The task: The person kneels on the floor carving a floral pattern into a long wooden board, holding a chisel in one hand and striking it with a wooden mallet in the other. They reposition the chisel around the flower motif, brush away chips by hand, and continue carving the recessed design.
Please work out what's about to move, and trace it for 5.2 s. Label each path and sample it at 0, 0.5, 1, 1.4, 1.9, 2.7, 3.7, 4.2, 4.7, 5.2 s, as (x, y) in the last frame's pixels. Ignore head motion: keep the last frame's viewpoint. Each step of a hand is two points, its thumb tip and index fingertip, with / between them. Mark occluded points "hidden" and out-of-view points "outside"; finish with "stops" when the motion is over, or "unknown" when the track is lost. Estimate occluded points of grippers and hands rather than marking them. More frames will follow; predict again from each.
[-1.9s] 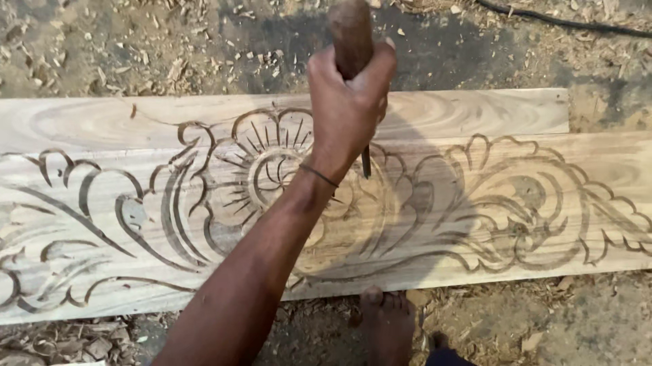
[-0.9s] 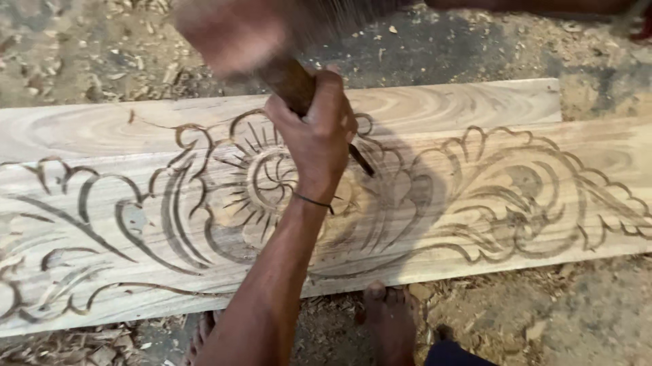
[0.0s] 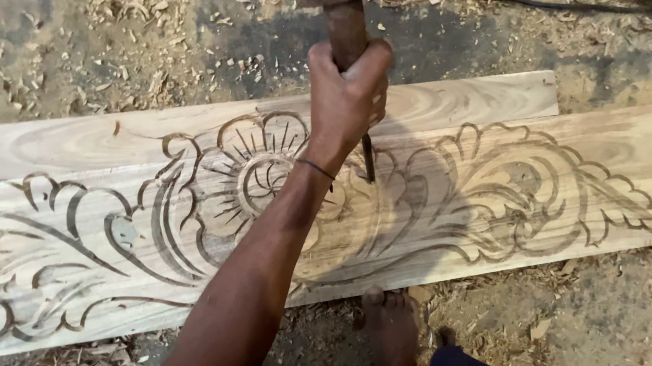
wooden-handled chisel: (349, 53) (331, 56) (285, 89) (299, 114) (282, 122) (284, 107) (346, 66) (366, 55) (377, 52) (303, 94)
wooden block mallet: (341, 2) hidden hidden hidden (301, 36) (301, 24) (324, 6) (384, 20) (449, 35) (518, 51)
left hand: (385, 47)/(370, 82) (363, 44)/(355, 77) (317, 69)/(317, 102) (336, 87)/(329, 103) (317, 97)/(315, 115) (317, 88)/(321, 109) (384, 66)/(377, 94) (401, 57)/(380, 90) (410, 56)/(388, 87) (349, 81)/(337, 105)
right hand: (369, 304)/(375, 297) (369, 303)/(377, 297) (366, 302)/(374, 292) (365, 297)/(373, 290) (365, 295)/(370, 286) (367, 304)/(371, 291) (363, 306)/(365, 288) (362, 295)/(371, 295) (361, 301)/(369, 297) (365, 296)/(375, 292)

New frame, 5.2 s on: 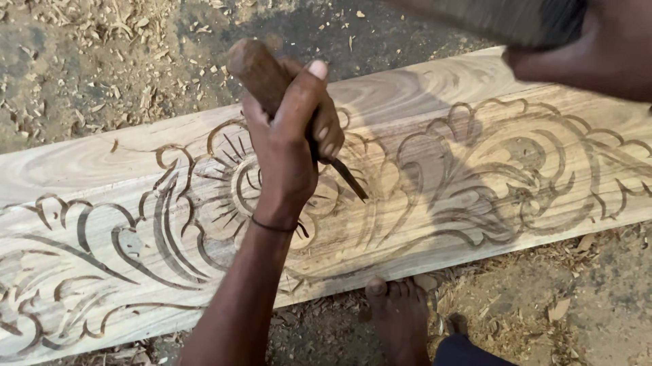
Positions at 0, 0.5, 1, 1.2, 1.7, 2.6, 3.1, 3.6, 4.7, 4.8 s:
wooden-handled chisel: (273, 91) (267, 103) (436, 106) (460, 106) (486, 139) (496, 164) (503, 190) (516, 190) (548, 205) (544, 193)
wooden block mallet: (514, 18) (463, 94) (505, 105) (549, 135) (498, 226) (503, 237) (591, 218) (613, 200) (631, 313) (629, 194)
left hand: (316, 72)/(311, 98) (305, 82)/(302, 104) (489, 155)/(444, 90) (485, 143)/(473, 102) (519, 170)/(523, 135) (522, 199)/(538, 160) (517, 222)/(516, 202) (529, 225)/(518, 211) (525, 234)/(520, 218) (521, 223)/(516, 211)
right hand: (377, 287)/(388, 283) (377, 285)/(390, 282) (502, 156)/(496, 87) (509, 179)/(530, 119) (472, 228)/(493, 189) (470, 228)/(494, 193) (390, 264)/(401, 242) (374, 280)/(380, 271) (377, 284)/(380, 274) (376, 285)/(379, 276)

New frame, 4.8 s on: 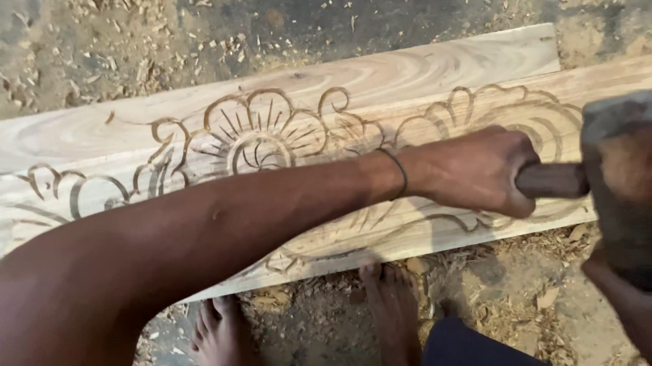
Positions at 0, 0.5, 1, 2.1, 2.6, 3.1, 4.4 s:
wooden-handled chisel: (540, 180) (530, 101) (477, 28) (314, 43) (291, 52) (292, 62) (375, 65)
wooden block mallet: (624, 188) (613, 98) (607, 22) outside outside outside hidden
left hand: (516, 210)/(511, 198) (522, 138)/(517, 126) (475, 54)/(462, 61) (347, 22)/(341, 52) (330, 39)/(326, 72) (325, 49)/(323, 78) (411, 65)/(387, 98)
right hand: (369, 273)/(373, 265) (373, 277)/(373, 267) (375, 272)/(378, 264) (381, 274)/(385, 264) (377, 275)/(384, 270) (374, 278)/(379, 268) (368, 275)/(373, 266)

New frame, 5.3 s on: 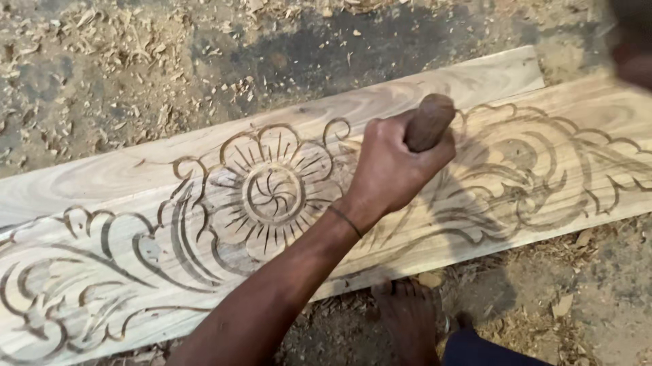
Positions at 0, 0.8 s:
wooden-handled chisel: (426, 130) (462, 151)
wooden block mallet: (632, 25) (613, 64)
left hand: (452, 141)/(435, 149) (474, 175)/(454, 180)

